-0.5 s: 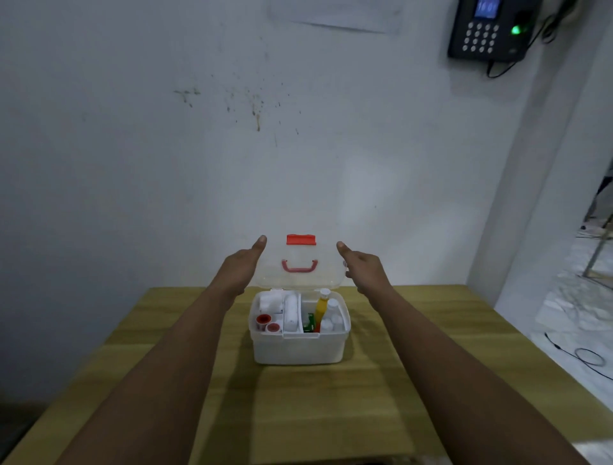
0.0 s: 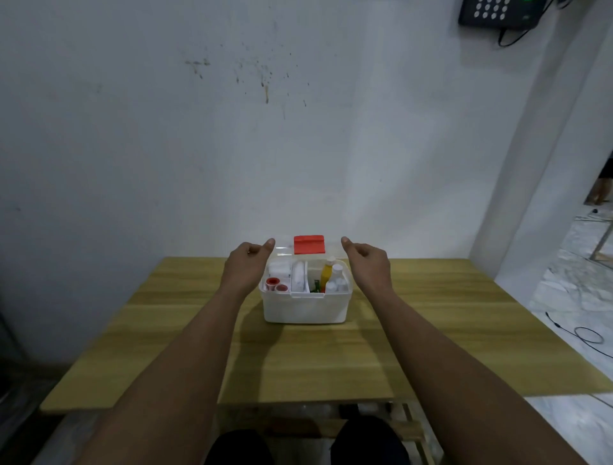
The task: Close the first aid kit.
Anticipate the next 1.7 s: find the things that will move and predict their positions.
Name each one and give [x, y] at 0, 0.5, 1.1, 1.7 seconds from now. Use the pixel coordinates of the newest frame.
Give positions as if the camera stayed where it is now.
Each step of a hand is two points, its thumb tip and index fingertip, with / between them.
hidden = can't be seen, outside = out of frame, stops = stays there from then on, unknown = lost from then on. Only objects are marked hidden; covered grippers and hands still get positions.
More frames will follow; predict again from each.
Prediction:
clear first aid kit lid with red handle and latch: [307, 251] [306, 272] [307, 275] [312, 262]
left hand: [271, 239]/[265, 251] [276, 267]/[259, 266] [275, 269]/[260, 266] [284, 258]/[274, 256]
right hand: [346, 238]/[350, 258] [324, 258]/[347, 255] [306, 292]/[338, 264] [314, 275]/[345, 256]

